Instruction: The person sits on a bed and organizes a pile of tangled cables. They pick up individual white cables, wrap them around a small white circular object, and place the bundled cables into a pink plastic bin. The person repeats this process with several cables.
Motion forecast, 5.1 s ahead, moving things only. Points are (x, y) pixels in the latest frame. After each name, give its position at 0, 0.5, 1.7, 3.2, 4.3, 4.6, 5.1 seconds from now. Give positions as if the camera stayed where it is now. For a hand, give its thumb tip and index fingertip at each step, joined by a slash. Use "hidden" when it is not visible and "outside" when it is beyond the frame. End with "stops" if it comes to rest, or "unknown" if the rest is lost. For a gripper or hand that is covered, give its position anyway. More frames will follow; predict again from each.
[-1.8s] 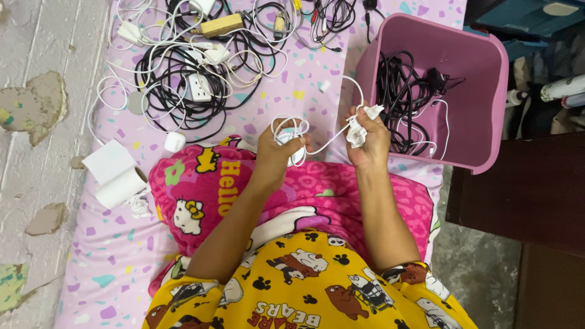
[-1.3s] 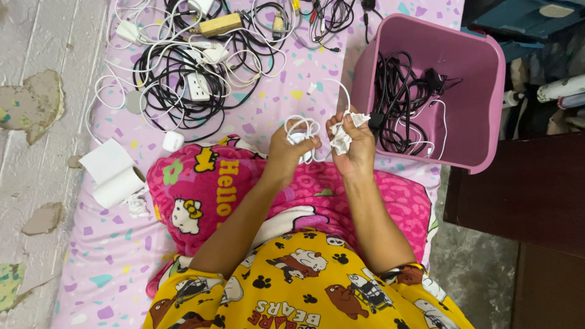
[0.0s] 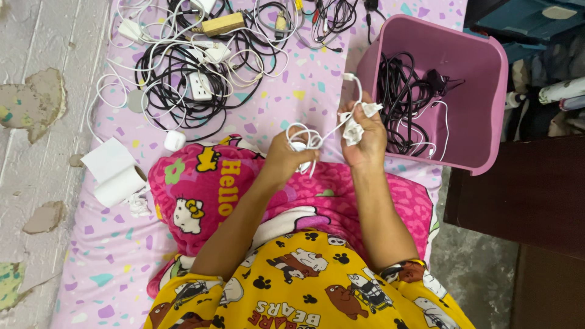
coiled white charging cable: (303, 143) (295, 131) (298, 130) (294, 112) (302, 110) (317, 106) (375, 101)
crumpled white tissue: (356, 126) (351, 134) (350, 134) (330, 131) (313, 138) stops
left hand: (317, 154)/(313, 141) (308, 128)/(300, 120) (315, 131)/(302, 122) (306, 109)/(294, 99) (311, 108)/(299, 101) (326, 106)/(316, 98) (381, 106)/(372, 97)
right hand: (359, 106)/(362, 94) (356, 115)/(358, 105) (350, 114)/(357, 100) (327, 111)/(322, 103) (319, 123)/(323, 109) (332, 120)/(334, 103) (375, 117)/(378, 105)

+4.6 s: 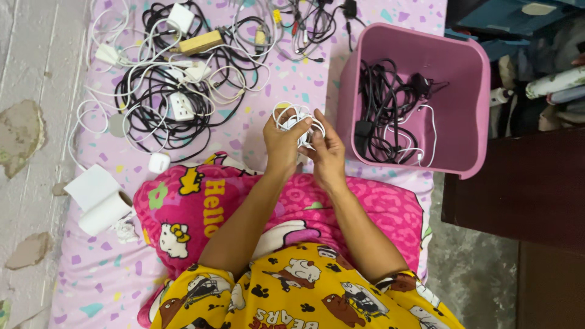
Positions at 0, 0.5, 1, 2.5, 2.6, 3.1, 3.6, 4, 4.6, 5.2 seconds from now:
coiled white charging cable: (297, 123) (352, 117) (419, 99) (406, 91) (407, 91) (414, 84) stops
left hand: (308, 120)/(297, 112) (364, 118)/(354, 109) (430, 101)/(415, 90) (391, 81)/(397, 95) (392, 79)/(400, 91) (394, 73)/(406, 89) (395, 74)/(405, 87) (389, 69)/(397, 86) (287, 80)/(310, 81) (182, 107)/(218, 98)
right hand: (316, 133)/(317, 115) (359, 129)/(361, 115) (421, 109)/(424, 101) (413, 99)/(408, 97) (415, 97)/(408, 97) (414, 95)/(409, 97) (413, 96)/(410, 96) (408, 79)/(407, 82) (329, 82)/(325, 69) (226, 101)/(220, 92)

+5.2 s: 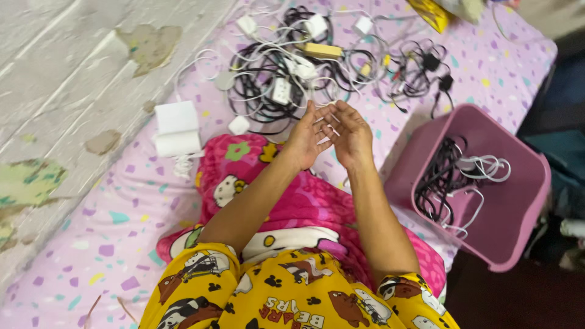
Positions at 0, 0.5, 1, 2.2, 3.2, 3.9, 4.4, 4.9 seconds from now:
small white rounded charger block: (239, 125) (239, 125) (239, 125) (259, 123) (261, 126) hidden hidden (251, 120)
round white charging pad with cable: (225, 80) (225, 80) (225, 80) (225, 80) (242, 85) (229, 95) (225, 86) (296, 90)
left hand: (308, 103)/(332, 109) (228, 100)/(246, 98) (233, 113)/(244, 117) (254, 111)/(253, 112) (240, 91)/(240, 94) (233, 107)/(233, 104) (224, 93)/(220, 85) (289, 91)/(291, 83)
right hand: (343, 112)/(339, 104) (285, 114)/(280, 110) (266, 125)/(263, 122) (262, 117)/(260, 114) (276, 114)/(273, 118) (271, 110)/(269, 114) (290, 107)/(284, 112) (373, 108)/(362, 114)

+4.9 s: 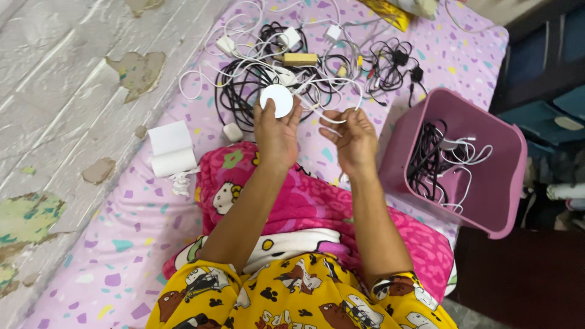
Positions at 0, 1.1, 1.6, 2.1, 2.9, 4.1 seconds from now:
crumpled white tissue: (345, 177) (345, 177) (360, 175) (375, 172) (349, 164) (345, 160)
round white charging pad with cable: (276, 101) (332, 145) (330, 160) (331, 162) (342, 175) (338, 168)
left hand: (270, 100)/(270, 91) (326, 147)/(328, 131) (326, 158)/(328, 148) (323, 149)/(332, 146) (335, 161)/(348, 156) (319, 153)/(344, 153)
right hand: (354, 111)/(344, 117) (354, 155)/(356, 151) (343, 171)/(348, 160) (373, 180)/(377, 164) (359, 173)/(355, 155) (343, 182)/(344, 162)

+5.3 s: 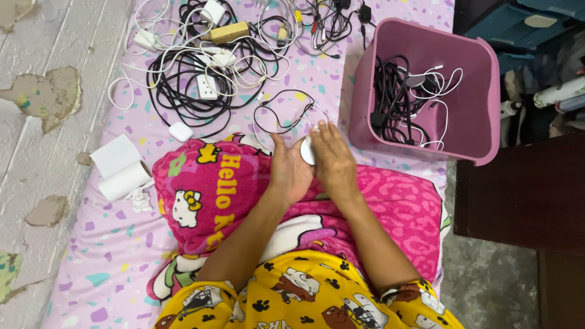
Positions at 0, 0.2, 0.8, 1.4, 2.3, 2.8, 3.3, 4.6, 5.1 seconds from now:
crumpled white tissue: (317, 129) (317, 140) (314, 137) (307, 137) (302, 145) (317, 148) (300, 147) (307, 140) (311, 149)
left hand: (271, 132)/(319, 128) (270, 131)/(318, 129) (289, 134)/(317, 129) (287, 135)/(318, 131) (279, 135)/(319, 130) (276, 135)/(314, 130) (274, 134)/(317, 130) (273, 134)/(319, 131) (265, 133)/(310, 128)
right hand: (321, 146)/(314, 129) (329, 157)/(321, 137) (327, 148)/(319, 129) (314, 154)/(307, 136) (307, 159)/(302, 141) (332, 164)/(321, 143) (306, 162)/(300, 146) (314, 154)/(307, 138) (324, 167)/(312, 148)

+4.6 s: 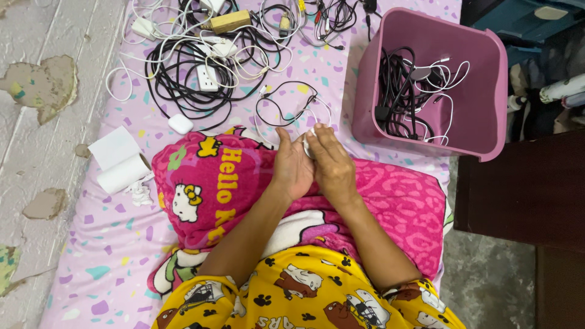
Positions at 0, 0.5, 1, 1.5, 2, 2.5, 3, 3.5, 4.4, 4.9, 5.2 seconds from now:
crumpled white tissue: (310, 134) (314, 144) (300, 144) (318, 135) (308, 152) (315, 135) (321, 147) (305, 153) (322, 138) (315, 154) (306, 151)
right hand: (317, 149)/(311, 132) (327, 162)/(315, 142) (305, 159)/(300, 143) (331, 145)/(321, 126) (321, 168)/(309, 149) (323, 148)/(315, 130) (333, 167)/(322, 145) (316, 169)/(305, 152) (336, 154)/(325, 134) (330, 174)/(315, 151) (318, 166)/(307, 148)

